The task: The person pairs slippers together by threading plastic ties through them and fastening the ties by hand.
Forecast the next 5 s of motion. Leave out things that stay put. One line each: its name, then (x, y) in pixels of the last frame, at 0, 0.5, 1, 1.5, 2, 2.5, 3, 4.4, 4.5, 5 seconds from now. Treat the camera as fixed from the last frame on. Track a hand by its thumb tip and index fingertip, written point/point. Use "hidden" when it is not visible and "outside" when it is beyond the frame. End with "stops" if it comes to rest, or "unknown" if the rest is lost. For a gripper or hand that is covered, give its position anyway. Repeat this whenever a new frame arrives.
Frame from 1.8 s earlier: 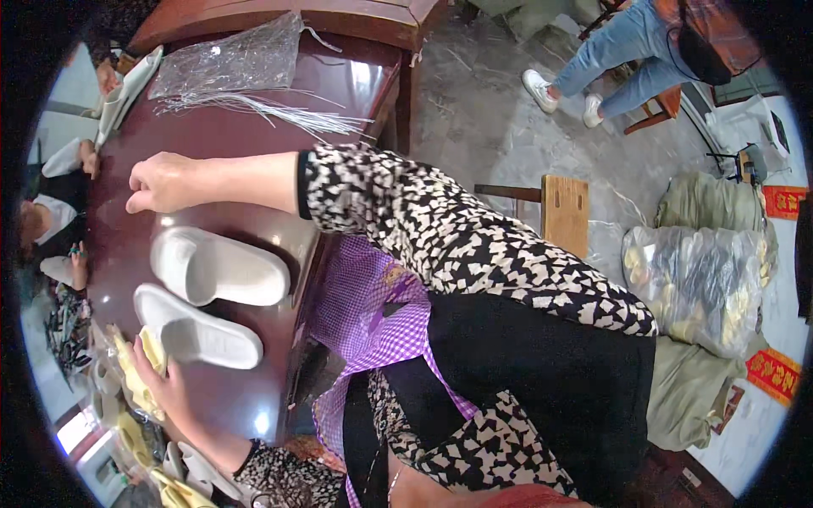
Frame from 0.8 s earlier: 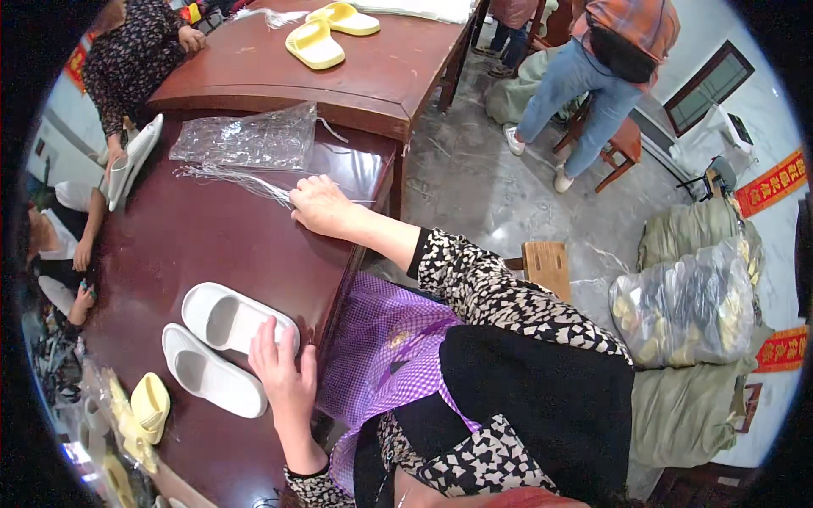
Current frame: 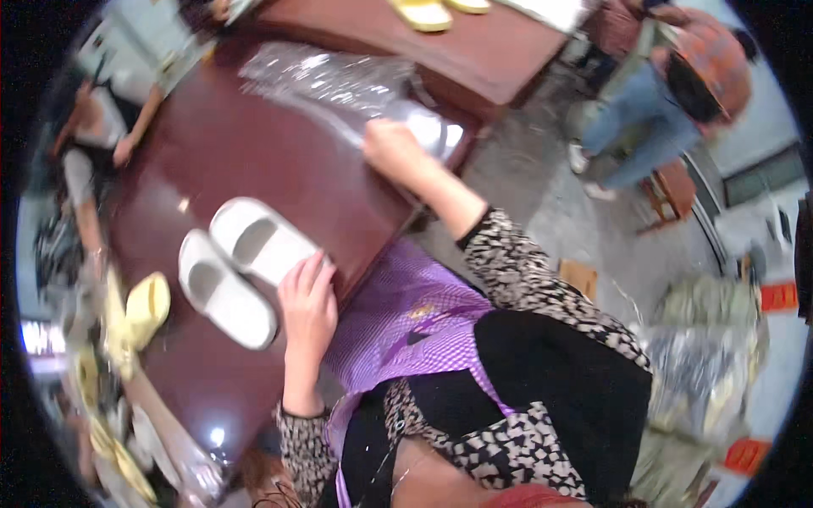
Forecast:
bundle of thin plastic ties: (343, 124) (325, 134) (350, 151) (348, 151) (336, 139) stops
single thin plastic tie: hidden hidden (402, 133) (371, 125) (325, 186) (331, 197) (291, 165) (304, 297) (306, 302) (310, 325)
left hand: (326, 287)/(328, 267) (324, 213)/(319, 194) (349, 164)/(354, 147) (348, 154)/(349, 137) (292, 146)/(300, 145) (288, 163)/(298, 162) (291, 159)/(299, 161) (300, 310)/(295, 302) (303, 315)/(298, 307) (310, 335)/(313, 327)
right hand: (373, 137)/(378, 137) (366, 155)/(372, 154) (399, 130)/(409, 123) (394, 139)/(400, 140) (353, 191)/(360, 189) (409, 212)/(413, 209) (546, 144)/(542, 153) (357, 199)/(354, 197) (342, 198)/(334, 199) (288, 267)/(277, 274)

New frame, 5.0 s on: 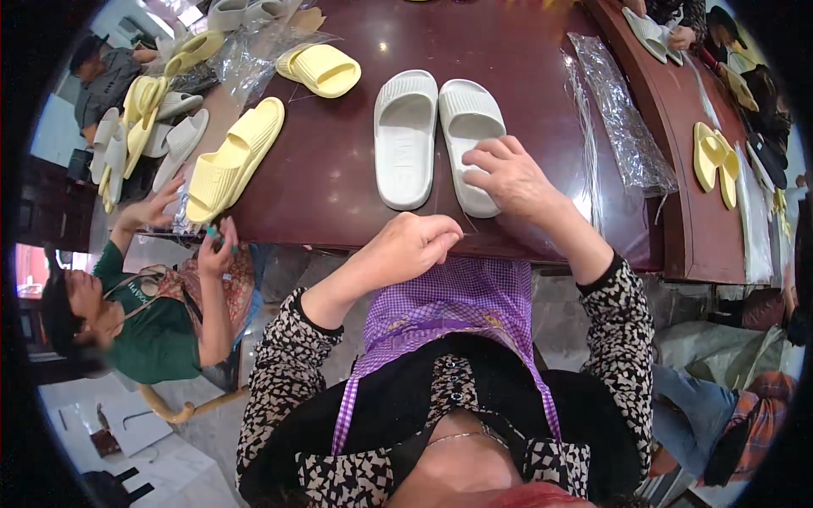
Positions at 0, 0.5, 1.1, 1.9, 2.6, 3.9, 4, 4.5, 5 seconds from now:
white slide slipper: (405, 140) (405, 140) (405, 140) (405, 140) (405, 140) (401, 128) (398, 127) (409, 179) (391, 184)
white slide slipper: (473, 142) (473, 142) (473, 142) (473, 142) (473, 142) (473, 142) (473, 142) (475, 179) (453, 172)
single thin plastic tie: (460, 232) (459, 193) (475, 194) (459, 138) (454, 123) (435, 83) (434, 79) (440, 94) (392, 78)
left hand: (454, 238)/(457, 236) (458, 198)/(452, 199) (464, 208)/(460, 204) (442, 145)/(439, 144) (433, 133)/(438, 128) (435, 130)/(441, 123) (433, 125)/(437, 115) (430, 92)/(439, 88) (395, 85)/(399, 86)
right hand: (485, 182)/(475, 176) (492, 182)/(484, 170) (499, 188)/(495, 183) (481, 146)/(481, 145) (505, 95)/(510, 98) (424, 68)/(425, 70) (429, 66)/(427, 67) (441, 91)/(437, 89) (413, 84)/(408, 80)

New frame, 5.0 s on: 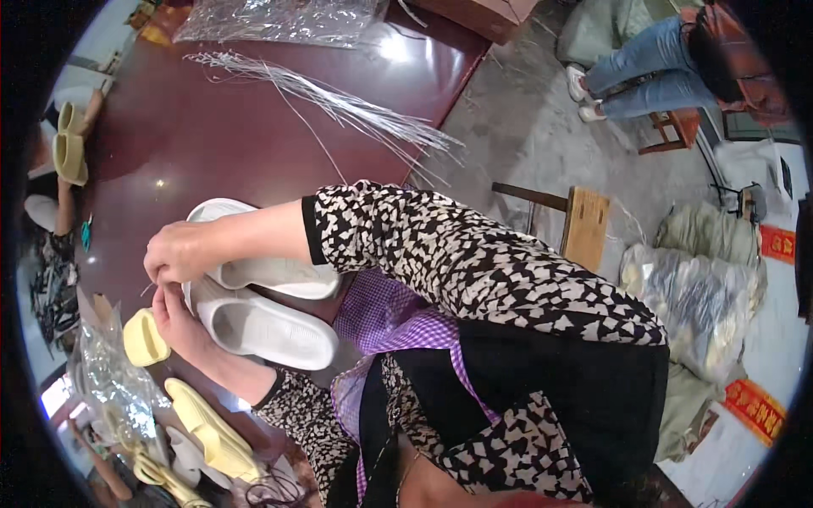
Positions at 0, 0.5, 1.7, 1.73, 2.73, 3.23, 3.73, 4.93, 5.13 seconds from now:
white slide slipper: (260, 326) (254, 322) (249, 329) (249, 329) (249, 329) (256, 296) outside hidden hidden
white slide slipper: (264, 260) (267, 260) (257, 262) (257, 262) (257, 262) (243, 228) hidden hidden hidden
single thin plastic tie: (158, 284) (159, 275) (175, 262) (175, 261) (180, 264) (195, 239) hidden hidden hidden
yellow slide slipper: (226, 447) (226, 447) (226, 447) (226, 447) (226, 447) (226, 447) (226, 447) (248, 404) (249, 359)
yellow slide slipper: (193, 409) (193, 409) (193, 409) (193, 409) (193, 409) (193, 409) (193, 409) (217, 319) (240, 268)
left hand: (165, 285)/(167, 276) (162, 285)/(162, 275) (166, 279)/(162, 274) (166, 279)/(162, 274) (160, 288)/(157, 282) (163, 292)/(158, 286) (159, 271)/(154, 264) (276, 454)/(262, 449) (263, 416)/(248, 406)
right hand: (163, 279)/(160, 280) (156, 273)/(152, 270) (174, 264)/(174, 263) (174, 264)/(174, 263) (193, 266)/(192, 253) (239, 260)/(244, 241) unknown

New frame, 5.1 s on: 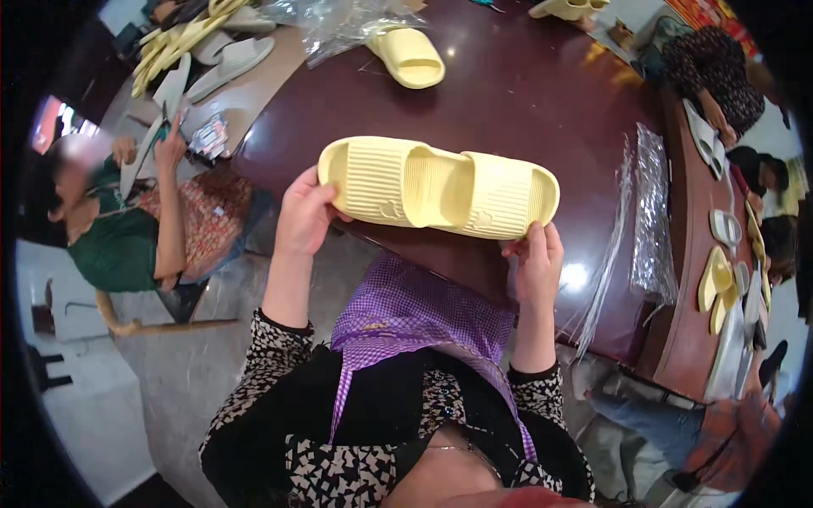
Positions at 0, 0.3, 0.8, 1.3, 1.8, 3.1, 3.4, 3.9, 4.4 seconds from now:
yellow slide slipper: (396, 182) (418, 192) (464, 178) stops
yellow slide slipper: (495, 196) (535, 222) (516, 223) stops
single thin plastic tie: hidden hidden hidden hidden hidden (472, 245) (470, 299) (485, 227) (491, 188)
left hand: (330, 183)/(339, 167) (341, 163)/(352, 147) (454, 90)/(455, 76) (498, 226)/(507, 211) (534, 295)/(545, 280) (456, 243)/(458, 237) (434, 272)/(435, 266) (459, 231)/(456, 230) (479, 194)/(473, 194)
right hand: (535, 224)/(521, 216) (588, 240)/(575, 234) (600, 177)/(596, 172) (629, 228)/(629, 230) (625, 206)/(626, 213) (555, 271)/(558, 261) (523, 309)/(523, 300) (521, 236)/(518, 230) (562, 179)/(563, 177)

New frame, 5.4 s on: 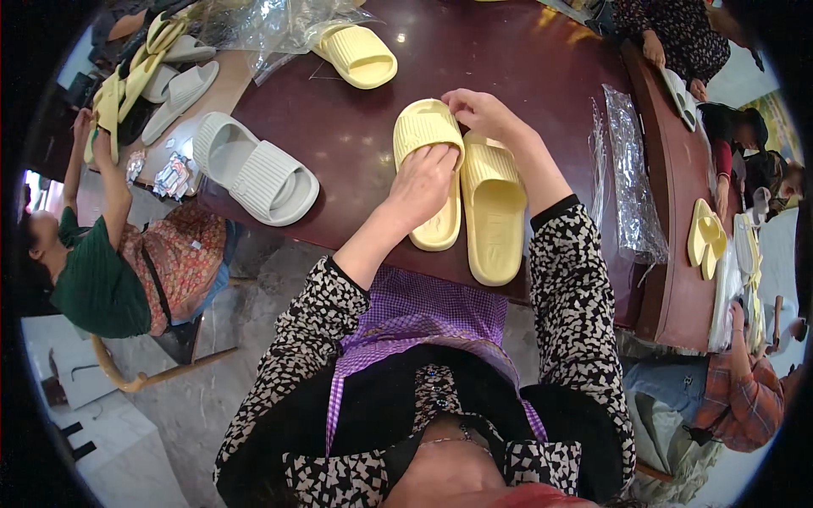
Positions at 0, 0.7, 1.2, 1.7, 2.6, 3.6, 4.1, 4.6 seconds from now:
yellow slide slipper: (428, 168) (432, 195) (432, 195) (432, 195) (432, 195) (432, 195) (431, 185) (638, 180)
yellow slide slipper: (493, 207) (493, 207) (493, 207) (493, 207) (493, 207) (493, 207) (490, 191) (661, 158)
single thin plastic tie: (455, 127) (482, 109) (490, 106) (478, 110) (481, 113) (464, 119) (464, 119) hidden
left hand: (449, 171)/(455, 151) (473, 116)/(475, 109) (469, 109)/(471, 110) (467, 110)/(468, 108) (466, 116)/(465, 115) (417, 106)/(416, 88) (234, 194)/(214, 182) (258, 188)/(229, 187)
right hand: (455, 110)/(449, 105) (480, 109)/(479, 105) (494, 122)/(493, 115) (485, 130)/(484, 126) (485, 131)/(485, 128) (508, 147)/(509, 144) (462, 172)/(479, 178) (669, 174)/(671, 174)

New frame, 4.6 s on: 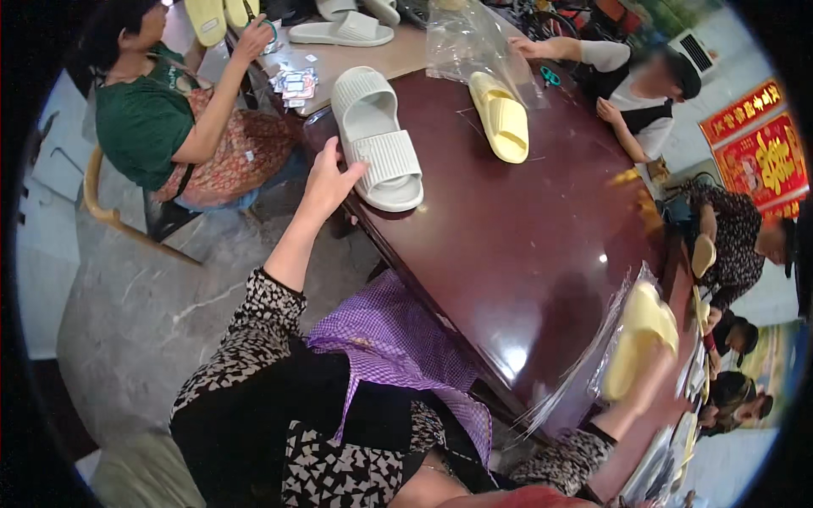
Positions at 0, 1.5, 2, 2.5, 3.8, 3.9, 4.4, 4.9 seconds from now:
bundle of thin plastic ties: (587, 356) (587, 356) (587, 356) (583, 351) (588, 337) (585, 337) (604, 333) (615, 355)
pale grey slide slipper: (386, 163) (504, 230) (573, 293) stops
pale grey slide slipper: (366, 108) (544, 340) (527, 286) stops
single thin plastic tie: hidden hidden hidden hidden (608, 285) (605, 271) (564, 183) (544, 257)
left hand: (360, 160)/(332, 138) (460, 176)/(475, 137) (494, 233)/(507, 195) (518, 292)/(533, 276) (601, 287)/(601, 288) (605, 270)/(604, 271) (569, 162)/(569, 166) (538, 258)/(541, 261)
right hand: (656, 347)/(657, 349) (612, 334)/(614, 320) (587, 325)/(597, 319) (598, 339)/(598, 344) (583, 331)/(586, 334) (584, 331)/(587, 334) (606, 331)/(606, 333) (564, 316)/(573, 300)

